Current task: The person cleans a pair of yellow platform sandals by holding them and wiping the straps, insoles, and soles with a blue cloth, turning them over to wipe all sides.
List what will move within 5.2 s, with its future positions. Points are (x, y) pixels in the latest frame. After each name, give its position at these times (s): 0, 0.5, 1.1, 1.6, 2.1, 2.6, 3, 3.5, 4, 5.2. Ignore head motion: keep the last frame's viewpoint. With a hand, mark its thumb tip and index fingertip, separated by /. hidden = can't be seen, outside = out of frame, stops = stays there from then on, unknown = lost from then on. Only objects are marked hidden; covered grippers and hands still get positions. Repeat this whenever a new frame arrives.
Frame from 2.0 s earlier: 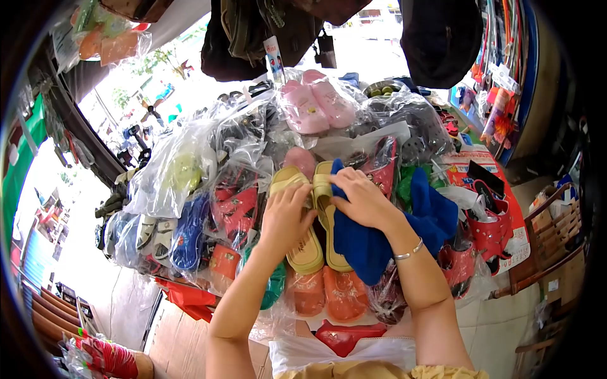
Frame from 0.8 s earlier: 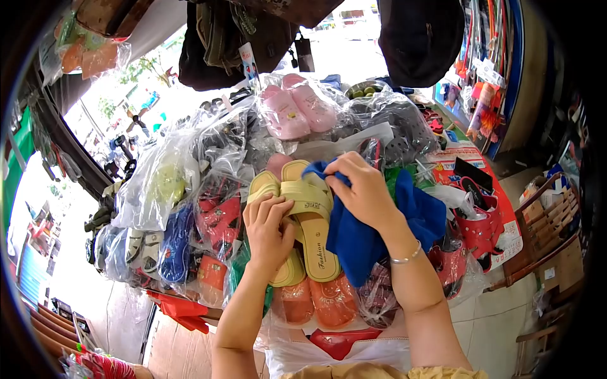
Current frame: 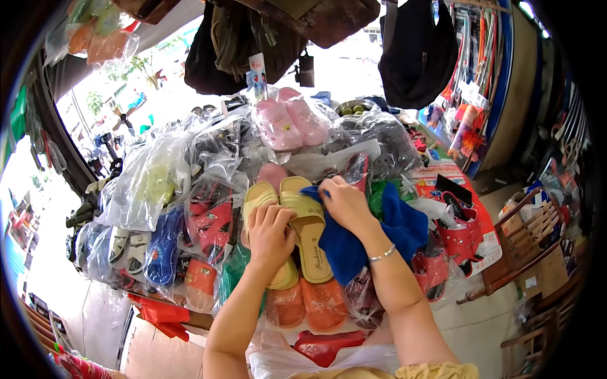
blue cloth: (372, 233) (361, 234) (357, 234) (353, 234) (353, 236) (350, 239) (344, 238) (334, 222) (351, 225) (338, 247)
left hand: (286, 228)/(290, 215) (283, 228)/(285, 216) (286, 227)/(285, 215) (286, 228)/(287, 214) (289, 226)/(288, 214) (267, 222)/(264, 210) (252, 210)/(247, 198) (263, 222)/(242, 193) (255, 234)/(241, 195) (253, 232)/(243, 197)
right hand: (322, 195)/(322, 191) (313, 199)/(314, 196) (313, 200)/(312, 195) (316, 197)/(317, 193) (312, 202)/(312, 197) (296, 199)/(299, 196) (265, 195)/(268, 193) (263, 180)/(266, 177) (262, 191)/(263, 185) (268, 205)/(270, 199)

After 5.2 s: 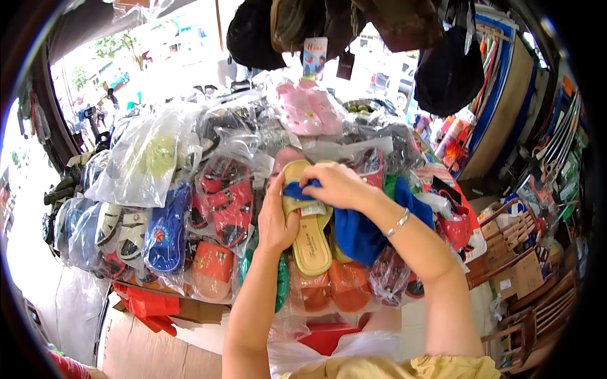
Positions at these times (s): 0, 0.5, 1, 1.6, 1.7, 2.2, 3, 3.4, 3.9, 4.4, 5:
blue cloth: (375, 226) (389, 223) (382, 225) (390, 222) (393, 221) (398, 221) (426, 178) (401, 213) (414, 206) stops
right hand: (308, 184)/(308, 178) (316, 240)/(313, 230) (311, 272)/(304, 257) (321, 252)/(316, 245) (329, 251)/(323, 244) (347, 231)/(346, 223) (423, 105)/(421, 91) (346, 244)/(344, 237) (340, 176)/(340, 172) (339, 189)/(337, 184) (345, 188)/(345, 184)

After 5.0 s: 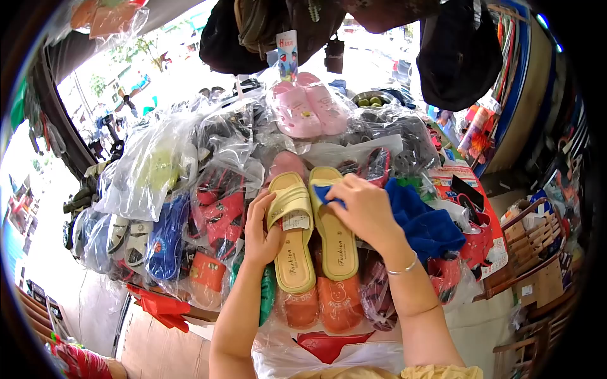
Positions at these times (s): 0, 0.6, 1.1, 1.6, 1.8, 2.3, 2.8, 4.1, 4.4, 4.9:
yellow platform sandal: (292, 231) (292, 233) (293, 232) (291, 231) (292, 233) (292, 231) (292, 232) (296, 236) (282, 161) (321, 203)
yellow platform sandal: (334, 225) (334, 225) (334, 225) (334, 225) (334, 225) (334, 225) (334, 225) (337, 223) (347, 178) (371, 212)
blue cloth: (415, 223) (414, 222) (412, 224) (401, 223) (400, 225) (395, 230) (404, 227) (415, 223) (417, 214) (441, 224)
left hand: (271, 224)/(273, 196) (272, 224)/(272, 194) (273, 224)/(271, 194) (272, 224)/(269, 193) (274, 224)/(269, 193) (273, 224)/(269, 193) (272, 224)/(270, 193) (314, 210)/(323, 184) (310, 202)/(335, 174) (348, 236)/(371, 223)
right hand: (333, 203)/(333, 199) (335, 202)/(339, 196) (332, 187)/(332, 182) (300, 237)/(300, 233) (305, 232)/(305, 226) (292, 258)/(292, 254) (333, 236)/(332, 234) (361, 175)/(357, 172) (395, 154)/(396, 141) (415, 170)/(415, 156)

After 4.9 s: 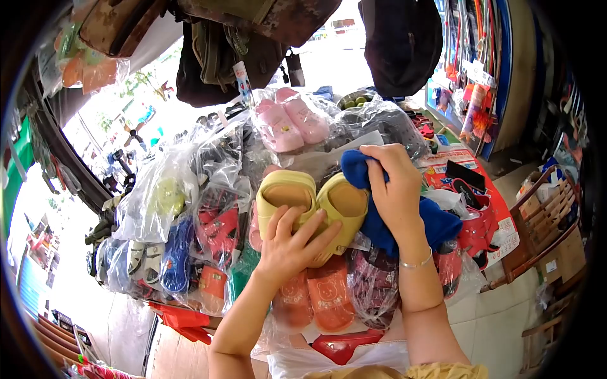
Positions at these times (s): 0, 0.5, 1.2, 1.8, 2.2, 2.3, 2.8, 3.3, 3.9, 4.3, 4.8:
yellow platform sandal: (286, 210) (294, 221) (298, 212) (298, 203) (290, 203) (286, 205) (208, 211) (253, 231) (279, 250) (284, 250) (288, 251)
yellow platform sandal: (340, 213) (345, 254) (351, 240) (349, 221) (337, 227) (328, 231) (222, 251) (185, 235) (209, 245) (217, 241) (225, 239)
blue cloth: (403, 216) (423, 222) (413, 219) (413, 198) (401, 214) (393, 217) (343, 238) (317, 216) (358, 229) (352, 229) (330, 226)
left hand: (317, 238)/(336, 223) (347, 255)/(361, 247) (353, 241)/(365, 233) (346, 231)/(356, 221) (334, 228)/(350, 212) (329, 229)/(344, 211) (247, 242)/(227, 222) (182, 204)/(186, 185) (217, 211)/(221, 193) (227, 211)/(231, 194) (244, 203)/(248, 186)
right hand: (367, 166)/(360, 153) (337, 201)/(326, 192) (334, 177)/(339, 172) (318, 175)/(327, 169) (320, 168)/(330, 163) (319, 172)/(325, 164) (271, 204)/(272, 203) (291, 148)/(289, 157) (280, 227)/(278, 216) (276, 236)/(271, 229) (251, 197)/(245, 189)

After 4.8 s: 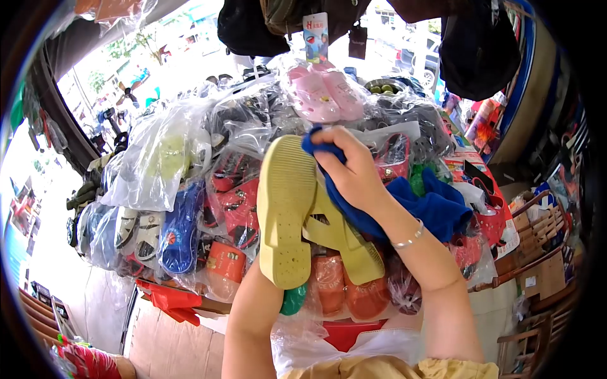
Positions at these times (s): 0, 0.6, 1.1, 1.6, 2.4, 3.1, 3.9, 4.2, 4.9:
yellow platform sandal: (340, 230) (334, 198) (343, 246) (343, 241) (343, 242) (341, 238) (354, 250) (357, 251) (367, 273)
yellow platform sandal: (286, 212) (291, 211) (293, 214) (296, 214) (298, 212) (295, 214) (301, 213) (305, 213) (312, 210)
blue cloth: (408, 207) (392, 213) (412, 208) (406, 211) (394, 210) (397, 211) (414, 204) (416, 205) (403, 210)
left hand: (295, 170)/(297, 151) (300, 177)/(311, 161) (299, 173)/(311, 156) (298, 179)/(309, 162) (297, 179)/(306, 161) (299, 179)/(307, 159) (305, 175)/(312, 154) (305, 180)/(314, 161) (301, 177)/(312, 166)
right hand: (315, 164)/(310, 153) (289, 247)/(276, 243) (304, 199)/(299, 194) (338, 201)/(327, 184) (334, 193)/(330, 176) (341, 193)/(336, 178) (322, 193)/(326, 156) (329, 189)/(320, 167) (321, 239)/(302, 239)

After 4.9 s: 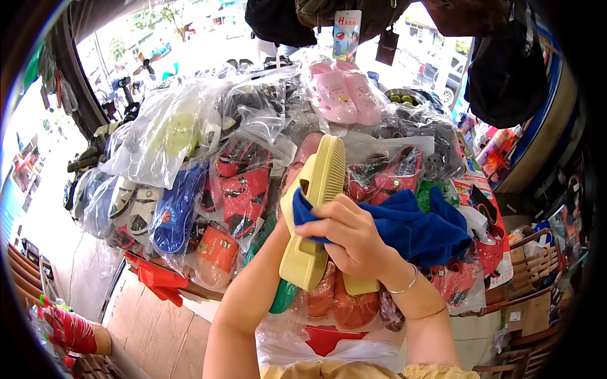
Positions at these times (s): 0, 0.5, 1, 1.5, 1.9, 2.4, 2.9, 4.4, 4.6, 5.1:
yellow platform sandal: (358, 282) (341, 217) (353, 266) (353, 270) (354, 272) (350, 254) (348, 259) (323, 200) (315, 238) (331, 203)
yellow platform sandal: (314, 210) (314, 203) (309, 214) (300, 211) (302, 211) (313, 214) (306, 212) (358, 200) (353, 207) (373, 229)
blue cloth: (410, 227) (398, 232) (424, 226) (423, 226) (417, 223) (412, 223) (421, 225) (433, 213) (442, 218) (436, 231)
left hand: (308, 175)/(320, 165) (311, 174)/(320, 169) (308, 169)/(324, 159) (306, 170)/(321, 155) (307, 172)/(318, 162) (314, 174)/(321, 166) (309, 166)/(319, 153) (358, 150)/(354, 121) (354, 184)/(347, 154) (365, 256)/(359, 206)
right hand: (320, 244)/(301, 241) (308, 291)/(298, 290) (333, 215)/(322, 207) (328, 216)/(322, 205) (327, 225)/(319, 216) (351, 197)/(347, 186) (339, 203)/(337, 199) (432, 150)/(434, 144) (430, 151)/(433, 147) (403, 183)/(404, 176)

